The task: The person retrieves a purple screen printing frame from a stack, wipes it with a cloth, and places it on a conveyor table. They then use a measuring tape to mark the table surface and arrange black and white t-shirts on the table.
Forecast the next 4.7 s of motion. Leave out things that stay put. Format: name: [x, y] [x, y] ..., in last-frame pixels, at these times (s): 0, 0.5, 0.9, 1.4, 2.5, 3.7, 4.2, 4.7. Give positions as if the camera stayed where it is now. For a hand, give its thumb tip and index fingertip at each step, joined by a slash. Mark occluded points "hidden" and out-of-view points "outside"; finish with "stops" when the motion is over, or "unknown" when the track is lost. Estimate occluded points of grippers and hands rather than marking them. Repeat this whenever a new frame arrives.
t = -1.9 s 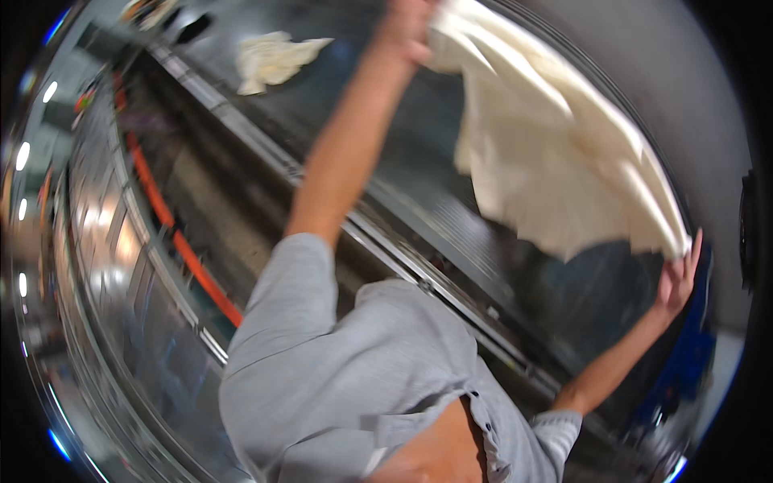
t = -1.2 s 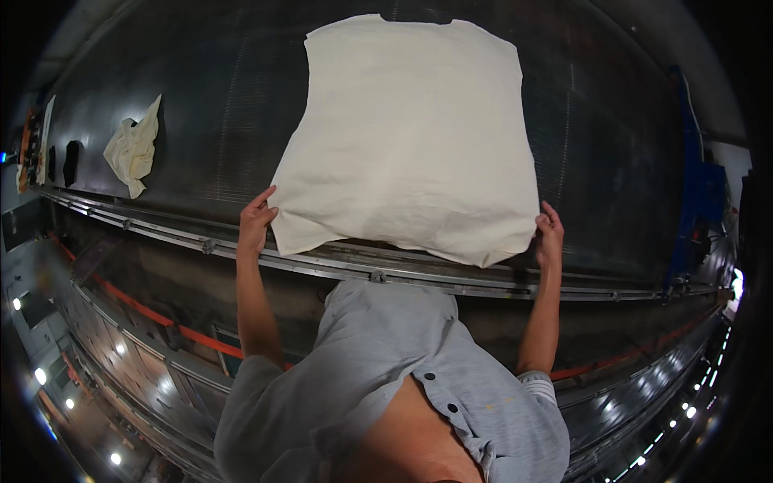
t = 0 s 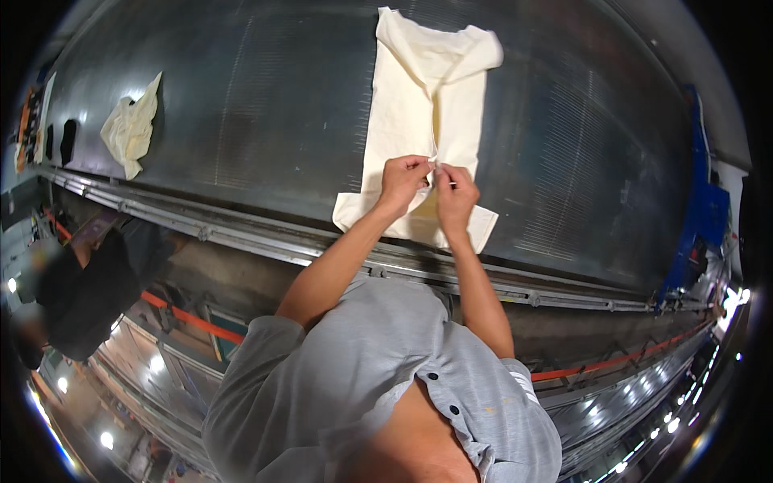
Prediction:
cream sleeveless shirt panel: [425, 127] [429, 132] [428, 133] [434, 128] [395, 236] [444, 176] [452, 216] [443, 235]
left hand: [432, 164]/[432, 163] [435, 172]/[436, 172] [435, 170]/[439, 172] [421, 140]/[420, 135] [236, 205]/[260, 187] [362, 160]/[379, 161] [366, 166]/[373, 179] [378, 154]/[391, 156]
right hand: [442, 170]/[443, 167] [442, 182]/[443, 173] [440, 181]/[441, 171] [446, 172]/[448, 167] [563, 252]/[560, 241] [551, 228]/[544, 213] [557, 228]/[552, 206] [552, 254]/[545, 238]

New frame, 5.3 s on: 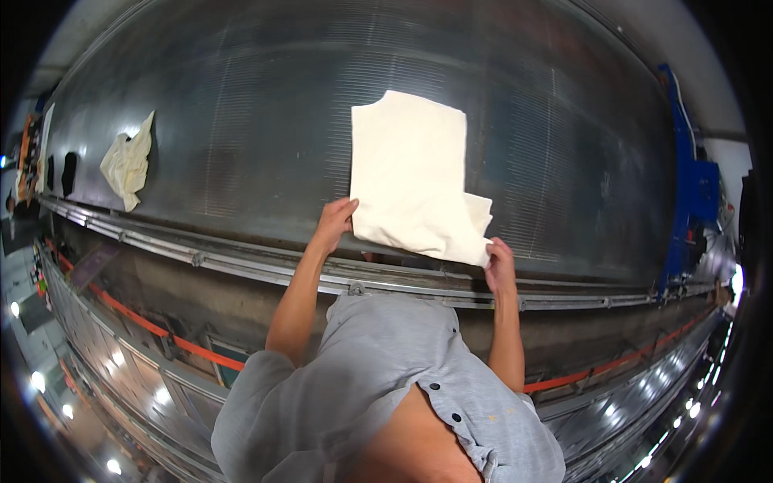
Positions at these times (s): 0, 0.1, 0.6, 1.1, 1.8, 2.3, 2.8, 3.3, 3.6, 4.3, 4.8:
cream sleeveless shirt panel: [411, 181] [410, 183] [406, 182] [403, 180] [423, 217] [457, 122] [444, 122] [441, 126] [448, 134] [445, 117] [440, 126]
left hand: [356, 199]/[364, 199] [357, 207]/[363, 209] [357, 142]/[352, 145] [347, 125]/[345, 130] [367, 208]/[372, 207] [411, 71]/[418, 72] [399, 95]/[402, 101] [393, 107]/[395, 109] [403, 100]/[405, 100] [400, 98]/[400, 102] [395, 112]/[396, 116]
right hand: [489, 245]/[489, 244] [480, 248]/[479, 247] [455, 224]/[463, 224] [454, 217]/[456, 223] [487, 228]/[477, 219] [539, 123]/[530, 111] [498, 120]/[496, 117] [493, 133]/[491, 128] [536, 138]/[523, 121] [501, 122]/[498, 117] [499, 134]/[496, 127]

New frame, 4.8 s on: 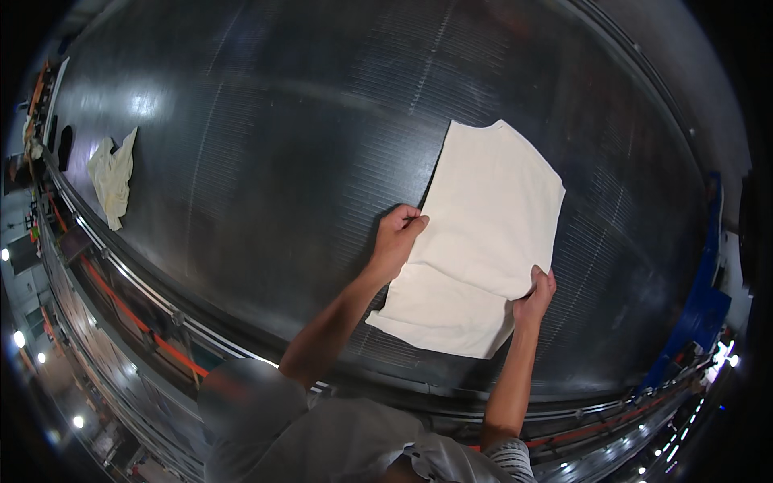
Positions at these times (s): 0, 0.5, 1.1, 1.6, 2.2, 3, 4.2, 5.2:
cream sleeveless shirt panel: [475, 244] [473, 245] [473, 243] [475, 243] [473, 242] [471, 241] [467, 244] [473, 284]
left hand: [426, 217]/[425, 220] [421, 224]/[421, 225] [417, 217]/[415, 224] [416, 214]/[405, 214] [456, 211]/[445, 159] [425, 184]/[413, 156] [395, 294]/[393, 286] [394, 322]/[401, 318]
right hand: [536, 268]/[537, 254] [531, 274]/[531, 257] [527, 274]/[526, 257] [526, 273]/[525, 257] [523, 273]/[522, 257] [525, 271]/[524, 257] [497, 311]/[507, 311] [531, 340]/[531, 320]

